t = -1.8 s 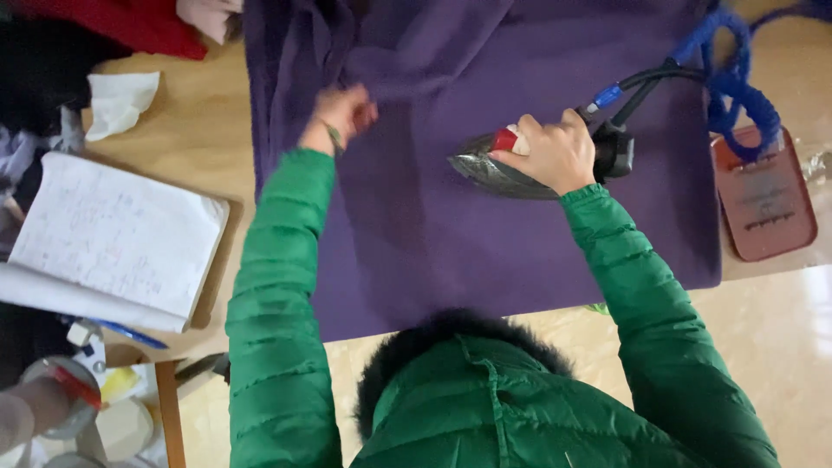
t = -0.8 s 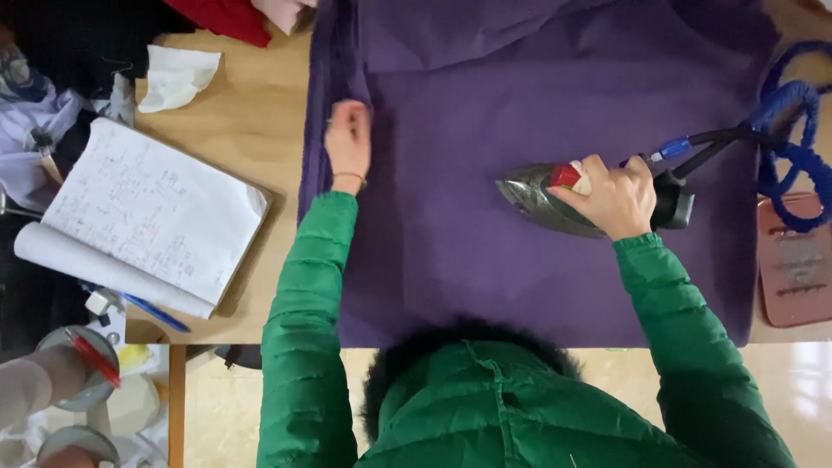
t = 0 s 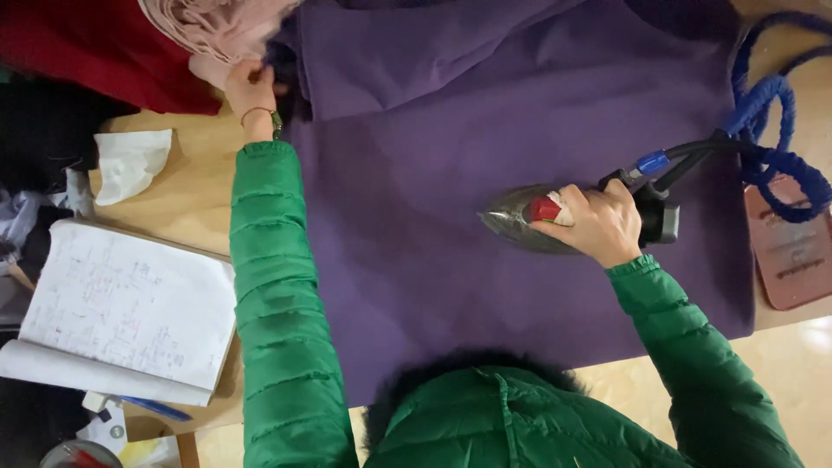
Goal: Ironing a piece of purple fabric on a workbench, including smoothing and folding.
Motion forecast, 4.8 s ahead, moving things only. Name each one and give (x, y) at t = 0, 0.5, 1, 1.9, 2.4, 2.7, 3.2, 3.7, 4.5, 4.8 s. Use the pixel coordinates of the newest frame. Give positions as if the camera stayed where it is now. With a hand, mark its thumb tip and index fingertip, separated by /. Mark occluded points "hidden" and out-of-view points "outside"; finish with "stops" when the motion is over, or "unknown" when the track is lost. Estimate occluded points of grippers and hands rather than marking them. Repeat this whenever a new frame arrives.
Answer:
steam iron with blue hose: (576, 218) (576, 214) (574, 216) (579, 219) (584, 218) (583, 217) (581, 216) (585, 216) (571, 164) (577, 134)
left hand: (266, 63)/(265, 64) (299, 106)/(287, 112) (265, 91)/(265, 100) (297, 96)/(297, 96) (274, 71)/(271, 72) (262, 78)/(266, 72) (437, 152)/(445, 136) (473, 125)/(481, 92) (459, 264)/(442, 230) (440, 233)/(408, 208)
right hand: (532, 221)/(570, 202) (531, 217)/(573, 201) (530, 221)/(573, 204) (535, 225)/(570, 206) (537, 225)/(571, 205) (536, 226)/(570, 207) (531, 226)/(574, 208) (532, 228)/(577, 210) (513, 138)/(564, 125) (521, 100)/(568, 92)

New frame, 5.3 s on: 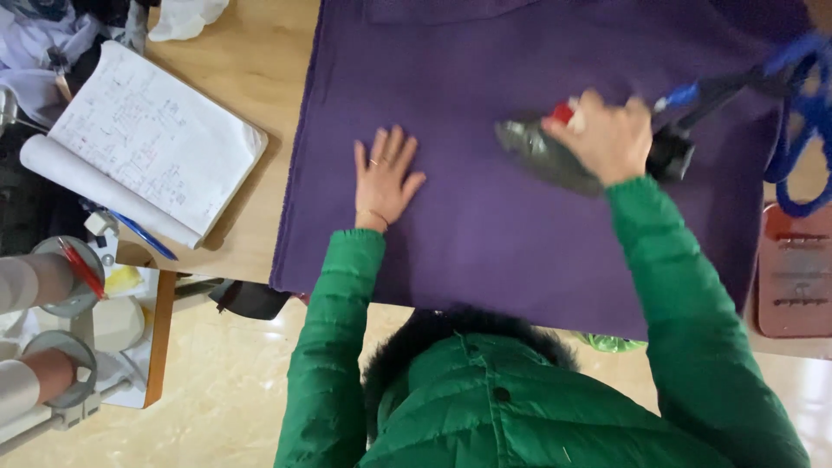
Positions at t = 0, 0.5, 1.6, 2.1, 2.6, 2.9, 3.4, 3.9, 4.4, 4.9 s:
steam iron with blue hose: (593, 148) (558, 229) (568, 217) (601, 205) (638, 85) (629, 104) (543, 248) (491, 191) (493, 107) (493, 108)
left hand: (432, 183)/(421, 146) (415, 153)/(400, 117) (391, 95)/(363, 64) (479, 145)/(479, 107) (403, 64)/(388, 32) (379, 172)/(362, 138) (359, 219)/(334, 189) (360, 219)/(334, 191) (414, 236)/(394, 203) (414, 236)/(394, 203)
right hand: (542, 145)/(583, 135) (509, 224)/(550, 213) (509, 220)/(549, 210) (562, 185)/(606, 180) (599, 40)/(650, 41) (582, 79)/(625, 74) (486, 254)/(523, 239) (438, 164)/(476, 154) (435, 73)/(484, 72) (435, 74)/(484, 72)

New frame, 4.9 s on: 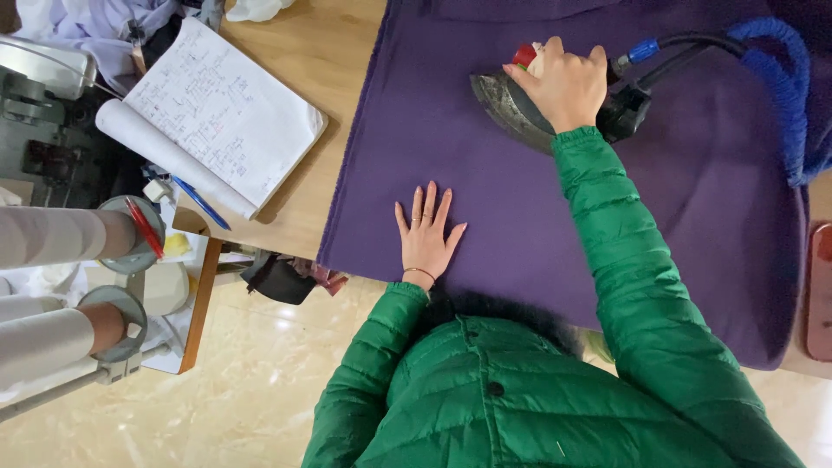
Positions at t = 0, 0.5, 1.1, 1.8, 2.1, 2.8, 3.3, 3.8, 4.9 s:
steam iron with blue hose: (558, 101) (557, 101) (550, 123) (461, 147) (440, 79) (445, 124) (435, 184) (435, 108) (510, 175)
left hand: (465, 223)/(448, 190) (465, 223)/(449, 190) (463, 230)/(467, 221) (476, 255)/(476, 253) (476, 254)/(478, 252) (479, 256)/(479, 250) (477, 260)/(477, 252) (476, 258)/(475, 254) (406, 178)/(381, 152)
right hand: (503, 65)/(553, 65) (503, 65)/(554, 68) (497, 110)/(538, 100) (401, 127)/(436, 113) (380, 43)/(423, 30) (379, 120)/(419, 102) (373, 175)/(408, 155) (371, 84)/(411, 69) (450, 148)/(487, 136)

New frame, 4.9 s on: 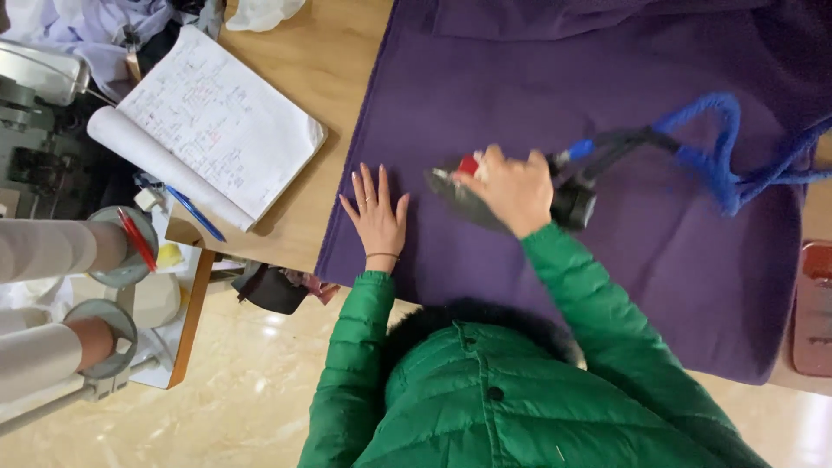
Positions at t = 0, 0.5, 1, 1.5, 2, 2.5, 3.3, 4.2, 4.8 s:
steam iron with blue hose: (511, 195) (519, 117) (519, 119) (518, 151) (523, 234) (526, 111) (531, 114) (566, 293) (584, 139)
left hand: (406, 194)/(382, 168) (409, 192)/(383, 165) (408, 191)/(383, 166) (408, 190)/(385, 167) (410, 192)/(386, 166) (408, 192)/(385, 168) (409, 192)/(385, 168) (430, 202)/(402, 172) (452, 206)/(428, 173)
right hand: (453, 167)/(489, 157) (465, 82)/(512, 86) (465, 84)/(513, 81) (462, 139)/(502, 129) (468, 221)/(506, 205) (476, 74)/(523, 74) (478, 71)/(523, 77) (517, 285)/(555, 275) (540, 98)/(586, 93)

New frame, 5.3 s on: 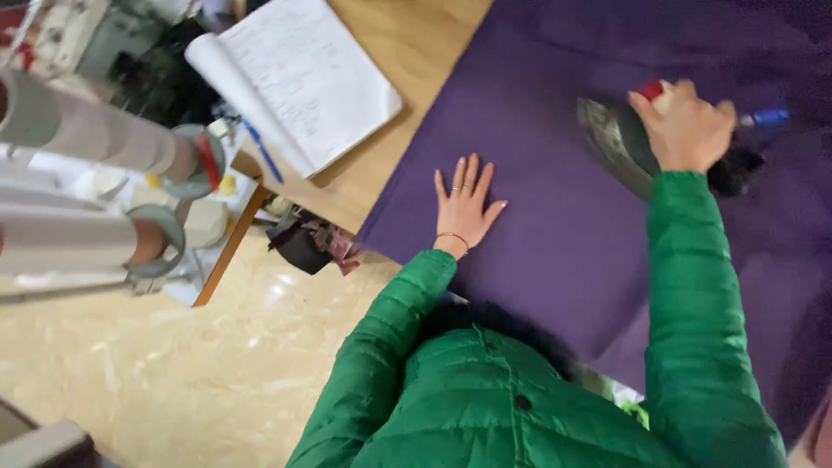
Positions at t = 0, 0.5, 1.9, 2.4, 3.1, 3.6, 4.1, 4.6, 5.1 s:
steam iron with blue hose: (660, 146) (671, 154) (651, 147) (653, 146) (653, 146) (653, 146) (657, 151) (632, 286) (766, 404)
purple fabric: (637, 175) (637, 175) (637, 175) (637, 175) (637, 175) (637, 175) (637, 175) (637, 175) (636, 217)
left hand: (508, 203)/(495, 166) (505, 197)/(494, 165) (504, 196)/(495, 168) (504, 197)/(496, 168) (504, 197)/(495, 168) (503, 197)/(495, 168) (506, 196)/(497, 166) (502, 197)/(495, 164) (467, 239)/(459, 203)
right hand: (635, 99)/(684, 112) (636, 102)/(686, 115) (616, 91)/(665, 108) (615, 91)/(665, 109) (614, 91)/(666, 105) (614, 91)/(664, 107) (615, 97)/(664, 106) (581, 274)/(610, 261) (728, 380)/(768, 384)

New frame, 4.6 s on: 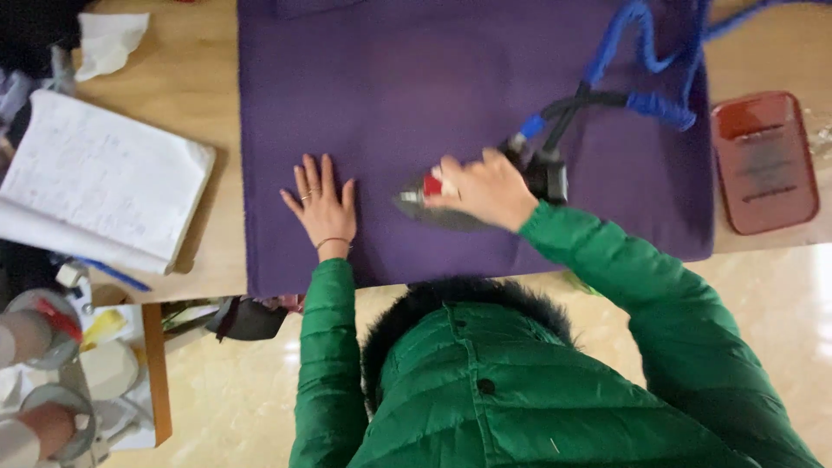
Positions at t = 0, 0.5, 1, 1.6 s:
steam iron with blue hose: (481, 194) (640, 217) (645, 208) (608, 143)
purple fabric: (474, 117) (460, 127) (443, 129) (441, 121)
left hand: (348, 183)/(321, 159) (342, 239)/(313, 214) (438, 188)/(416, 156) (410, 172)/(387, 145)
right hand: (433, 212)/(454, 183) (603, 217)/(633, 199) (596, 212)/(630, 193) (564, 126)/(600, 113)

